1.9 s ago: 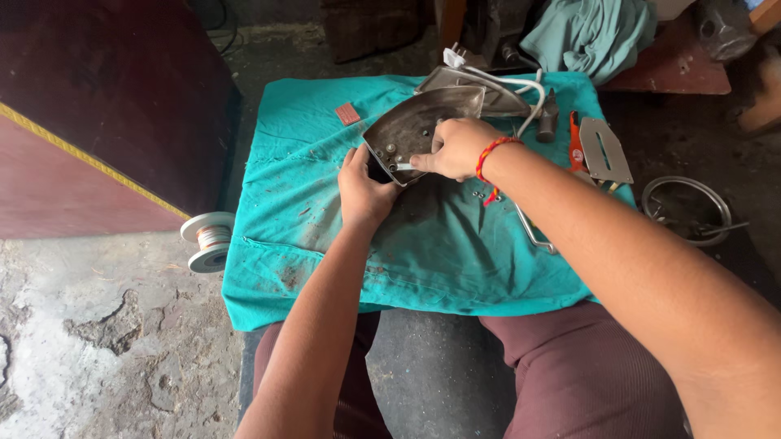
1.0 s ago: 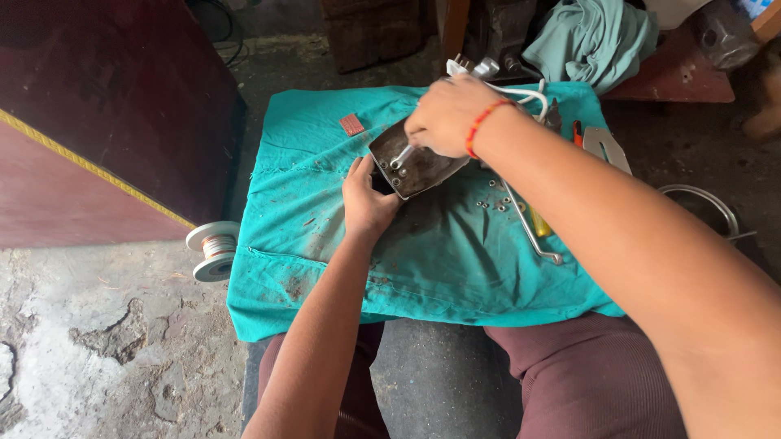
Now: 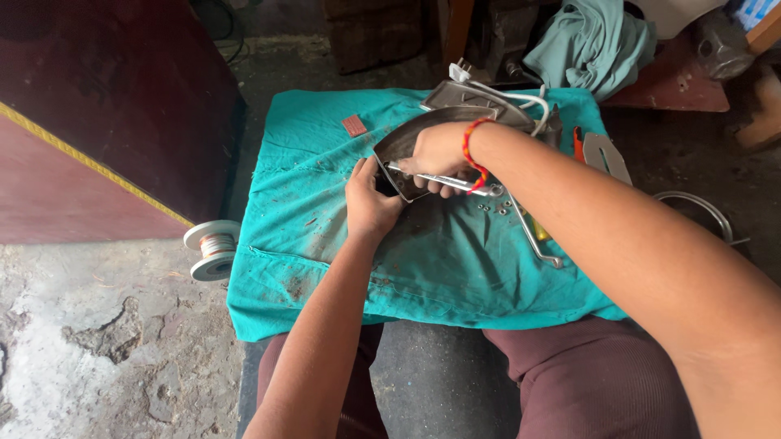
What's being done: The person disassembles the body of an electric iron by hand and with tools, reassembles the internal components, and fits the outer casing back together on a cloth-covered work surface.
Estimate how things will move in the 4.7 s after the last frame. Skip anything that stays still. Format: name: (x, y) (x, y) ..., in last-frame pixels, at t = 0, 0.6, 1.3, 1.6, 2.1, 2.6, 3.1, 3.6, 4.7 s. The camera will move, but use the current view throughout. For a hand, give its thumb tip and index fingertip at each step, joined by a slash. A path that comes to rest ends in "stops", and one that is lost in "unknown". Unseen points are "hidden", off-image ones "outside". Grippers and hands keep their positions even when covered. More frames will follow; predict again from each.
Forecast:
metal iron casing: (425, 144) (419, 160) (422, 143) (424, 161) stops
silver ring spanner: (444, 180) (408, 100) (440, 176) (440, 115) (414, 109) (444, 144) (418, 103) (421, 112) (444, 110)
right hand: (401, 168)/(424, 190) (399, 140)/(405, 137) (407, 167)/(425, 192) (416, 139)/(423, 137) (395, 138)/(420, 119) (416, 139)/(426, 157) (401, 145)/(408, 129) (398, 144)/(407, 132) (415, 134)/(421, 136)

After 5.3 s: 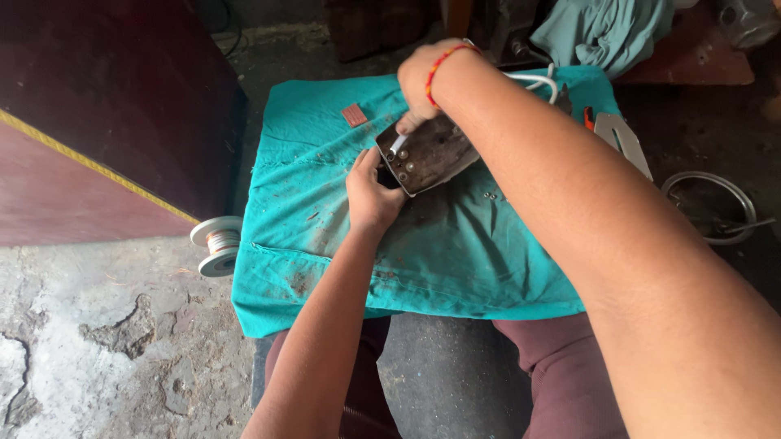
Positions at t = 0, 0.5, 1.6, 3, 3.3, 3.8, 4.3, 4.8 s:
metal iron casing: (428, 150) (422, 147) (430, 135) (437, 130) (434, 153) (430, 153) stops
silver ring spanner: (427, 100) (436, 142) (441, 149) (444, 146) (446, 102) (425, 95) (431, 117) (437, 140)
right hand: (400, 134)/(427, 106) (408, 149)/(446, 156) (418, 148)/(437, 161) (430, 137)/(432, 156) (413, 138)/(424, 124) (403, 143)/(422, 114) (406, 144)/(446, 120) (406, 148)/(452, 156)

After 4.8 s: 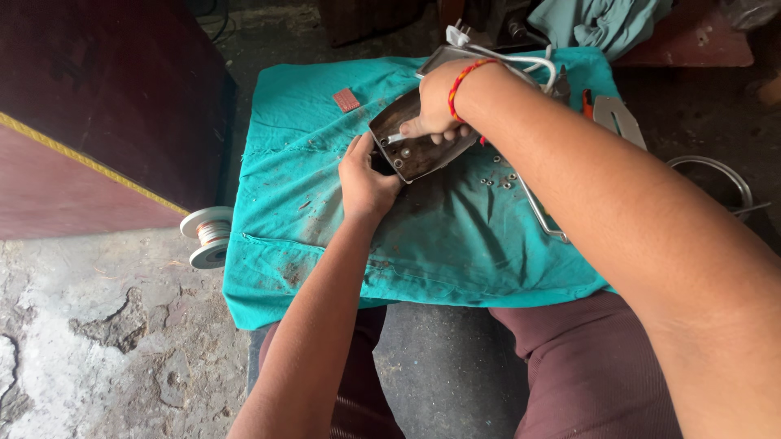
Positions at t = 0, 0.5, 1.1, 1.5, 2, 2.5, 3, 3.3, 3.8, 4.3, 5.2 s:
metal iron casing: (422, 137) (433, 117) (440, 112) (434, 120) (432, 109) (435, 105) (445, 107) (443, 110) (445, 115) (456, 126) (386, 91)
silver ring spanner: (432, 126) (442, 173) (415, 193) (506, 145) (488, 135) (475, 173) (477, 179) (478, 183) (480, 184) (476, 194) (459, 163)
left hand: (407, 162)/(385, 144) (406, 161)/(386, 147) (405, 165)/(389, 142) (410, 159)/(390, 140) (422, 159)/(379, 118) (393, 131)/(391, 131) (399, 136)/(382, 118) (391, 136)/(380, 120) (394, 111)/(377, 95) (414, 159)/(423, 136) (392, 153)/(379, 126)
right hand: (400, 134)/(447, 142) (399, 145)/(434, 183) (397, 152)/(391, 181) (493, 135)/(497, 145) (470, 116)/(467, 136) (459, 116)/(451, 137) (457, 127)/(447, 138) (458, 127)/(448, 141) (467, 123)/(451, 146) (471, 134)/(460, 149) (437, 155)/(447, 166)

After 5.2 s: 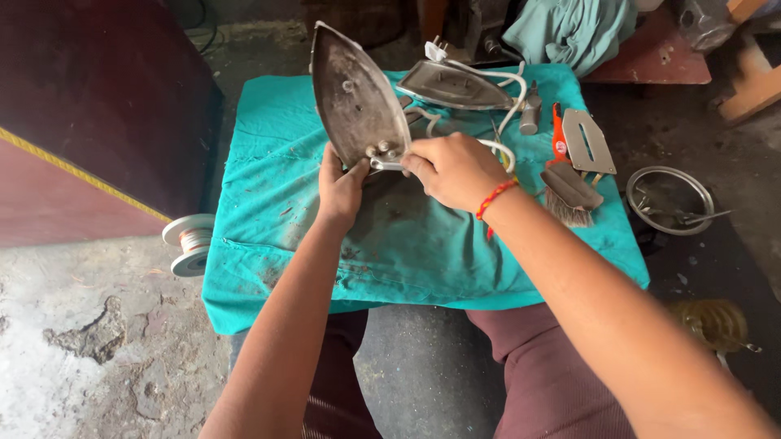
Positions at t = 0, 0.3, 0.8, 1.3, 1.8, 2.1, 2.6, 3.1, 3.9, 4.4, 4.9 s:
silver ring spanner: (427, 169) (416, 146) (389, 110) (399, 115) (406, 131) (406, 145) (404, 156) (392, 121) (400, 119) (403, 148) (410, 167)
right hand: (405, 162)/(417, 173) (393, 153)/(410, 148) (379, 143)/(395, 130) (383, 146)/(405, 127) (382, 147)/(399, 123) (384, 152)/(409, 130) (386, 156)/(415, 149) (380, 145)/(403, 126) (385, 141)/(405, 119) (386, 149)/(420, 143) (396, 162)/(423, 171)

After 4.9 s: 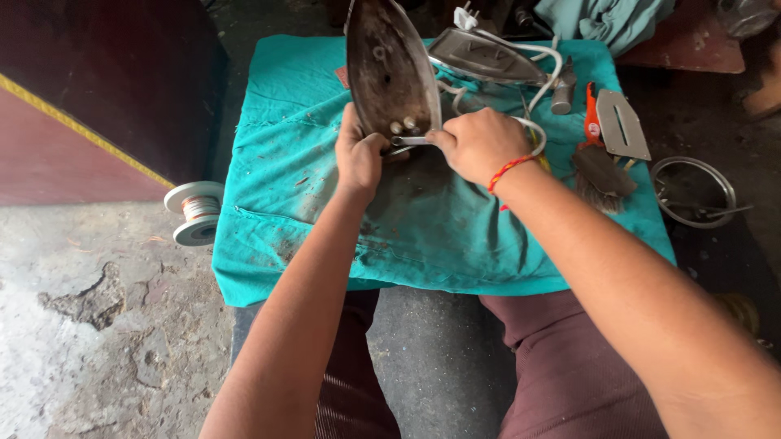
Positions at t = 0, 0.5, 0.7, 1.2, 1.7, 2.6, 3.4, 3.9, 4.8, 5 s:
metal iron casing: (390, 73) (368, 75) (364, 80) (366, 79) (383, 82) (402, 87) (414, 88) (420, 76) (414, 87) (417, 87)
silver ring spanner: (451, 140) (457, 144) (451, 154) (513, 110) (502, 176) stops
slotted heating element plate: (621, 124) (621, 124) (621, 124) (621, 124) (621, 124) (621, 124) (621, 124) (621, 124) (649, 35) (587, 18)
left hand: (383, 139)/(380, 109) (365, 102)/(383, 115) (362, 102)/(380, 111) (377, 108)/(380, 109) (388, 120)/(389, 119) (399, 124)/(399, 116) (403, 127)/(399, 113) (406, 123)/(404, 110) (400, 131)/(400, 122) (401, 128)/(399, 117)
right hand: (429, 136)/(456, 148) (434, 131)/(458, 151) (433, 139)/(450, 163) (497, 101)/(500, 110) (421, 141)/(427, 113) (439, 135)/(445, 118) (430, 140)/(443, 122) (434, 135)/(444, 119) (626, 52)/(636, 56) (573, 46)/(565, 52)

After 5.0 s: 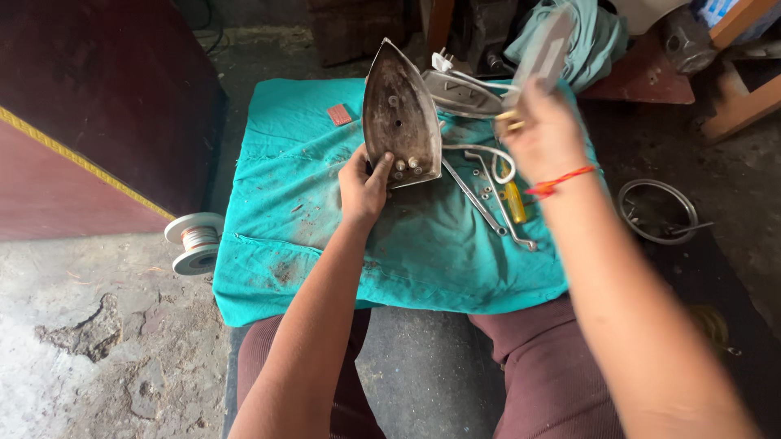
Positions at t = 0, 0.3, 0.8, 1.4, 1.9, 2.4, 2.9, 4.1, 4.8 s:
slotted heating element plate: (542, 59) (420, 104) (411, 107) (402, 108) stops
yellow-handled screwdriver: (510, 191) (510, 191) (510, 191) (510, 191) (510, 191) (510, 191) (510, 191) (510, 191) (531, 189)
right hand: (534, 81)/(528, 85) (413, 127)/(415, 108) (411, 130)/(414, 108) (408, 133)/(412, 110) (409, 129)/(411, 102) (408, 133)/(414, 110) (404, 127)/(411, 101) (528, 192)/(522, 183) (523, 195)/(519, 189)

